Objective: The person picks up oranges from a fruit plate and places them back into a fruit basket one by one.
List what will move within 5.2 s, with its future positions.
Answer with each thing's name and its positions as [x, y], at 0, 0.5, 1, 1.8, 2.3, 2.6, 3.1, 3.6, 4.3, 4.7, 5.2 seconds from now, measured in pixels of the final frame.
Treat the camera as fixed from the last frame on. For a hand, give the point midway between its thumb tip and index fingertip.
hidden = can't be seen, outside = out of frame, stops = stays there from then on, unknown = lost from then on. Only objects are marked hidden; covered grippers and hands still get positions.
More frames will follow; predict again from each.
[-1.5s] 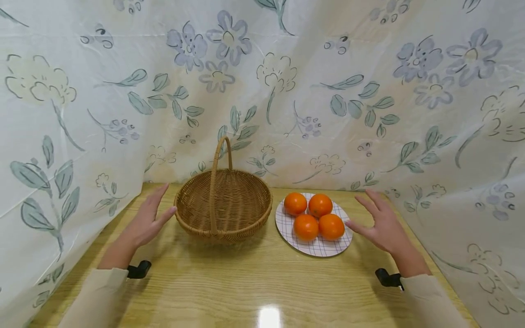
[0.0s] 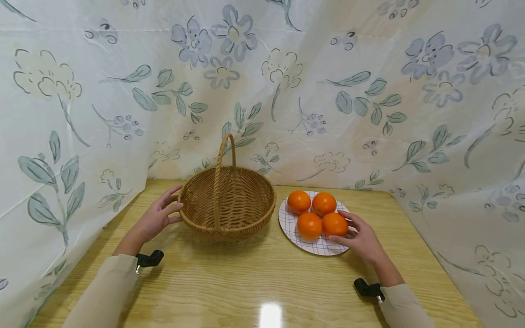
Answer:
orange: [335, 225] [335, 226] [336, 226] [331, 217] [319, 209] [310, 203] [289, 192] [268, 179] [236, 172] [223, 172] [216, 177]
right hand: [336, 224] [335, 224] [336, 224] [333, 214] [321, 206] [313, 199] [293, 188] [271, 174] [241, 167] [229, 168] [220, 173]

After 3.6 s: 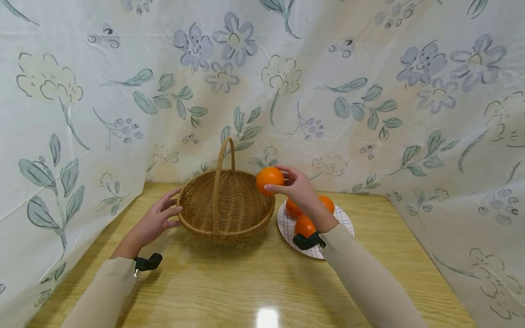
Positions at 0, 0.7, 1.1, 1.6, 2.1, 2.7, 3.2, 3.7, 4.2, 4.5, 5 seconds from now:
orange: [270, 181] [240, 174] [227, 174] [219, 179] [217, 187] [203, 192] [238, 207] stops
right hand: [271, 177] [241, 170] [228, 171] [220, 176] [216, 185] [212, 191] [218, 185] [262, 179] [305, 204] [314, 214] [310, 225]

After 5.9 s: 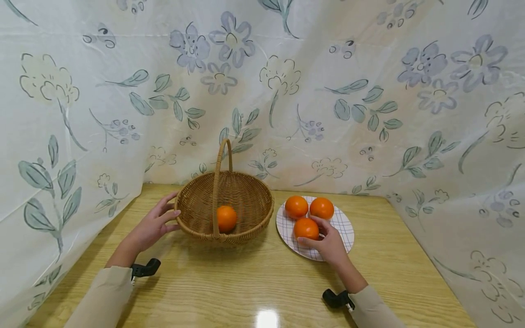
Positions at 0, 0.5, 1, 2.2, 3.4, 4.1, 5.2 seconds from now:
orange: [306, 231] [307, 231] [305, 235] [295, 227] [277, 207] [263, 194] [234, 180]
right hand: [307, 228] [307, 228] [306, 231] [296, 225] [277, 204] [263, 190] [233, 176]

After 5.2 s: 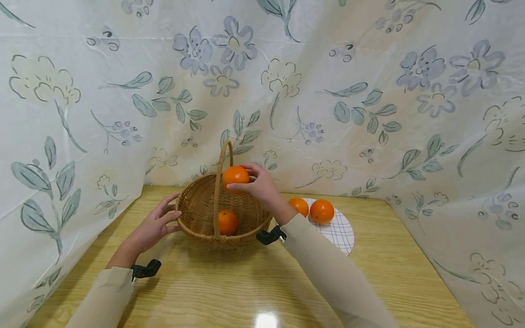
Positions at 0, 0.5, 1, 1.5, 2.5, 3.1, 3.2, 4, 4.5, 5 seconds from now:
orange: [235, 179] [228, 179] [225, 181] [222, 186] [223, 192] [221, 212] stops
right hand: [234, 176] [225, 174] [223, 178] [221, 183] [222, 191] [227, 186] [230, 185] [286, 189] [314, 199] [328, 205]

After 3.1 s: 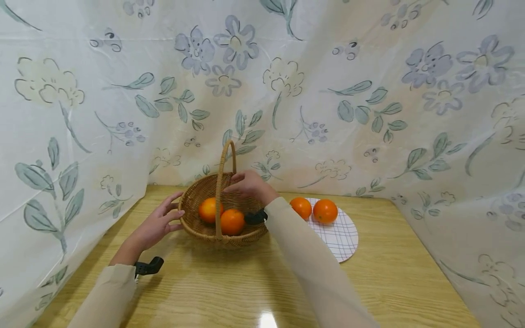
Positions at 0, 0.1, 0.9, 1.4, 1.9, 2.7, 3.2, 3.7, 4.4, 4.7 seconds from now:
right hand: [230, 185] [232, 184] [288, 189] [317, 199] [331, 205] [325, 206] stops

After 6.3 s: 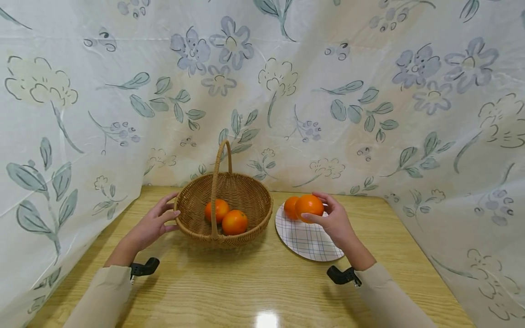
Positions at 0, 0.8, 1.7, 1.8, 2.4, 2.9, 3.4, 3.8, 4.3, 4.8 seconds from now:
orange: [309, 209] [295, 206] [279, 197] [277, 197] [265, 189] [256, 185] [248, 181] [240, 181] [234, 183] [234, 190]
right hand: [309, 204] [294, 202] [278, 193] [276, 192] [264, 183] [255, 178] [246, 175] [238, 176] [232, 177] [232, 184]

